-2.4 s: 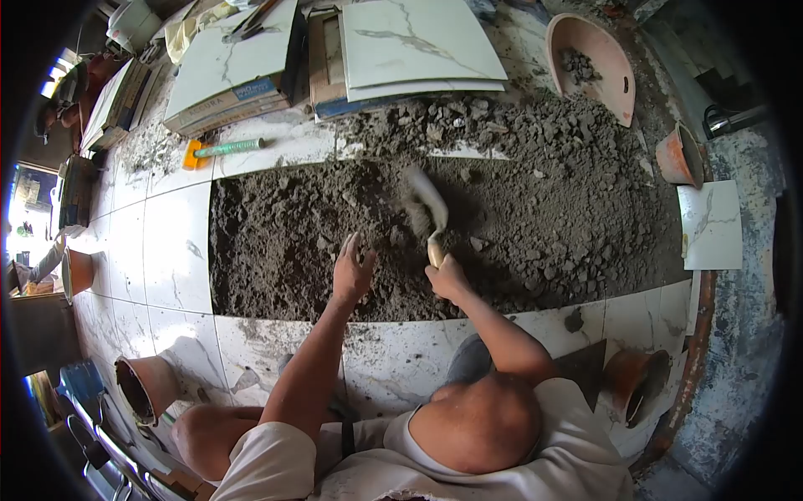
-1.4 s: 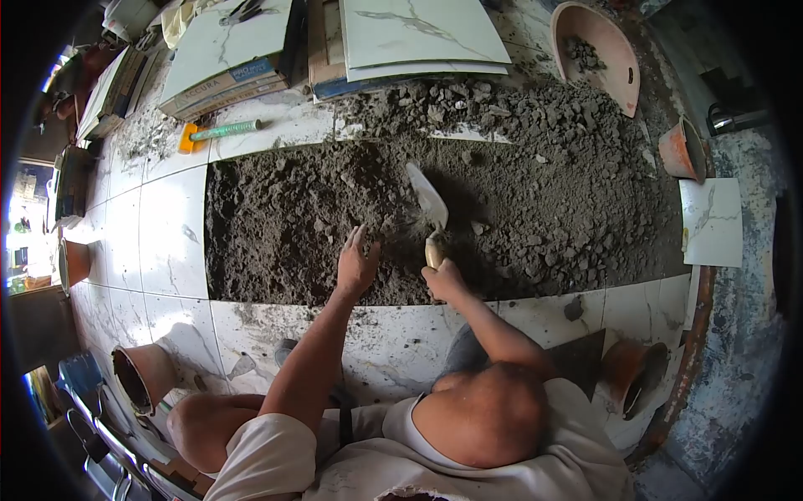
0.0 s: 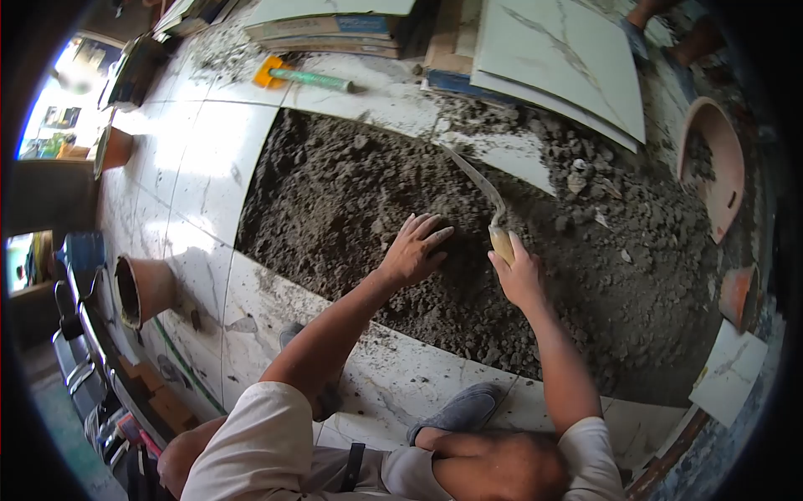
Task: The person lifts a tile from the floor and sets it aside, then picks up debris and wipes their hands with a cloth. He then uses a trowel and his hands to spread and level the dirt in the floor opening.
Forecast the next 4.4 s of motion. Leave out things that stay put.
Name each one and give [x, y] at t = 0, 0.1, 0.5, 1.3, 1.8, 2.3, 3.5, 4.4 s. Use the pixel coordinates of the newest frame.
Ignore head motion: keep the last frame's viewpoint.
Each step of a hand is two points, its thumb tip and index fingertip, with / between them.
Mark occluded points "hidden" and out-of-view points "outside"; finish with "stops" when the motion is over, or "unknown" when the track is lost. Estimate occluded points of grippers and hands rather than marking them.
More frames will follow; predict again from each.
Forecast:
metal trowel with wooden handle: [491, 200] [463, 203] [388, 162] [510, 186] [530, 233] [547, 284] stops
left hand: [441, 254]/[449, 230] [402, 233]/[399, 206] [336, 236]/[304, 228] [360, 281]/[332, 254] [281, 222]/[260, 224] [390, 268]/[375, 250] [337, 231]/[324, 212] [378, 275]/[358, 255]
right hand: [493, 254]/[511, 232] [473, 255]/[488, 231] [413, 186]/[420, 166] [544, 237]/[551, 227] [312, 174]/[312, 150] [400, 251]/[388, 237] [319, 188]/[316, 170] [360, 244]/[357, 228]

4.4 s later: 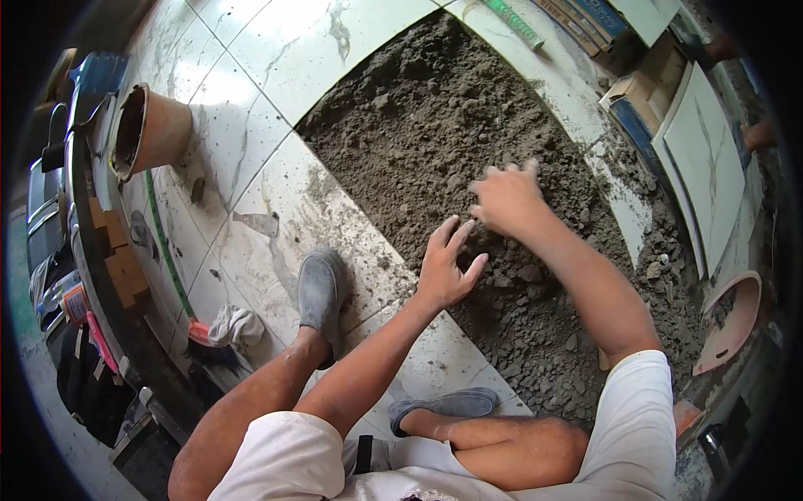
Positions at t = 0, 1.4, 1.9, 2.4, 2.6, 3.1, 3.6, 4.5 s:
metal trowel with wooden handle: [604, 358] [604, 358] [604, 358] [604, 358] [604, 358] [604, 358] [604, 358] [441, 172]
left hand: [479, 258]/[468, 225] [483, 201]/[467, 174] [436, 188]/[429, 163] [454, 143]/[443, 120] [468, 185]/[456, 164] [505, 256]/[495, 238] [556, 314]/[563, 287] [396, 167]/[407, 134]
right hand: [480, 215]/[480, 194] [447, 126]/[456, 103] [404, 127]/[392, 114] [461, 123]/[464, 102] [500, 162]/[509, 143] [522, 272]/[525, 253] [616, 348]/[630, 339] [436, 187]/[441, 205]

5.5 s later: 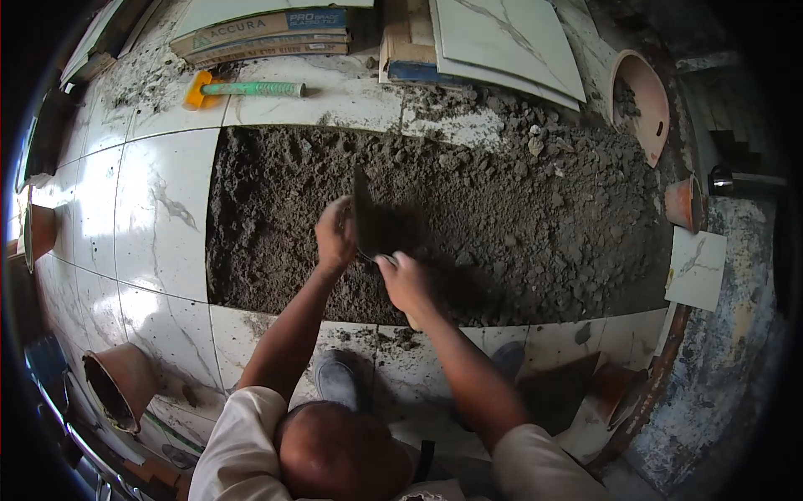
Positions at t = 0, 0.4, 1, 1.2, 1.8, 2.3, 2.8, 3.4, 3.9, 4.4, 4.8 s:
metal trowel with wooden handle: [370, 240] [532, 248] [430, 209] [508, 229] [498, 227] [450, 219] [445, 222] [509, 231] [450, 282] [384, 323] [479, 299]
left hand: [347, 213]/[348, 198] [306, 215]/[300, 198] [330, 218]/[318, 198] stops
right hand: [382, 257]/[395, 267] [521, 256]/[517, 268] [433, 221]/[442, 232] [500, 238]/[498, 252] [493, 235]/[489, 250] [447, 231]/[447, 243] [437, 241]/[437, 252] [503, 238]/[501, 252] [452, 298]/[463, 307] [409, 343]/[422, 346] [482, 318]/[495, 323]

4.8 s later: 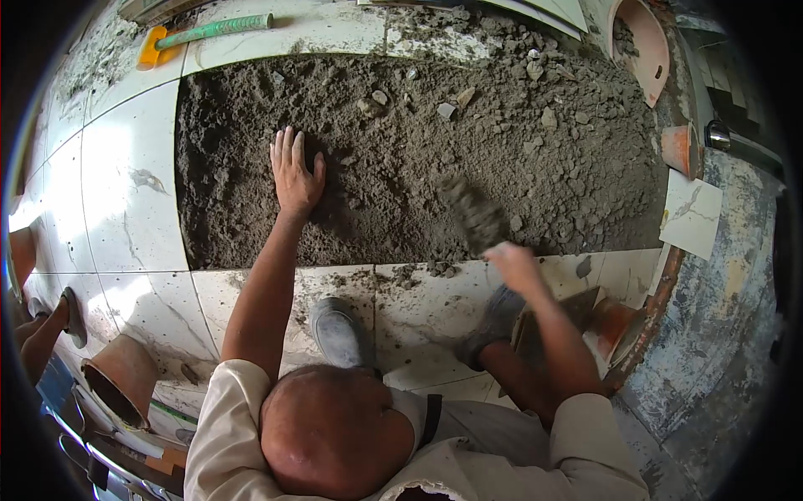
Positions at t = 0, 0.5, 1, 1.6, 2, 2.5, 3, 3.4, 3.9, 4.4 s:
metal trowel with wooden handle: [482, 230] [399, 218] [490, 199] [424, 199] [390, 187] [393, 218] [398, 208] [401, 190] [352, 167] [345, 150]
right hand: [488, 251]/[500, 255] [410, 240]/[423, 250] [485, 218]/[488, 231] [437, 219]/[452, 226] [420, 189]/[442, 191] [417, 219]/[444, 218] [421, 211]/[445, 207] [424, 192]/[447, 188] [370, 177]/[397, 176] [364, 157]/[389, 161]

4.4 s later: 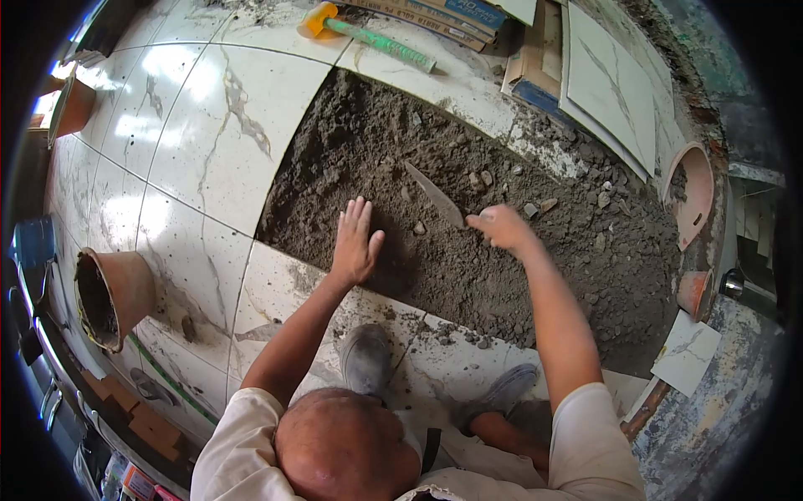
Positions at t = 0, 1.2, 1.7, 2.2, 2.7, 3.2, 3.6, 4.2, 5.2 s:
metal trowel with wooden handle: [449, 209] [423, 180] [488, 221] [489, 245] [431, 240] [441, 238] [477, 209] [413, 219] [584, 283]
left hand: [378, 231]/[365, 202] [402, 187]/[395, 159] [457, 225]/[460, 199] [403, 213]/[404, 192] [378, 222]/[375, 195] [350, 216]/[345, 193] [432, 280]/[451, 256] [378, 247]/[372, 198] [391, 232]/[388, 193]
right hand: [464, 222]/[479, 234] [428, 194]/[429, 209] [490, 234]/[479, 250] [487, 258]/[486, 276] [442, 263]/[449, 268] [459, 250]/[470, 257] [482, 229]/[487, 241] [424, 238]/[437, 245] [581, 288]/[573, 303]

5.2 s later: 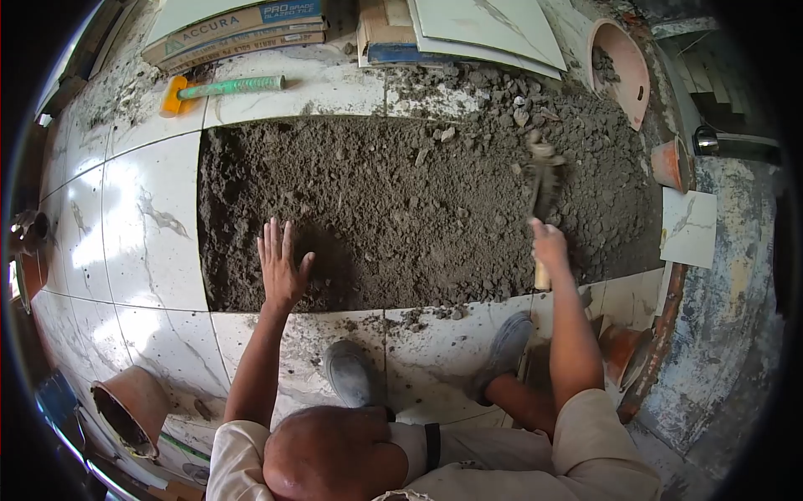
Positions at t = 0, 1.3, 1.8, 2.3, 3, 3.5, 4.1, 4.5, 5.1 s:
metal trowel with wooden handle: [536, 210] [533, 220] [434, 285] [403, 324] [477, 282] [454, 326] [513, 217] [514, 189] [353, 203]
left hand: [310, 253]/[289, 220] [300, 263]/[272, 235] [300, 264]/[273, 237] [302, 265]/[275, 240] [317, 277]/[299, 249] unknown
right hand: [533, 217]/[533, 236] [527, 240]/[532, 249] [452, 303]/[470, 296] [445, 315]/[461, 305] [483, 298]/[499, 297] [479, 326]/[497, 319] [519, 232]/[524, 248] [511, 203]/[508, 218] [389, 230]/[397, 215]

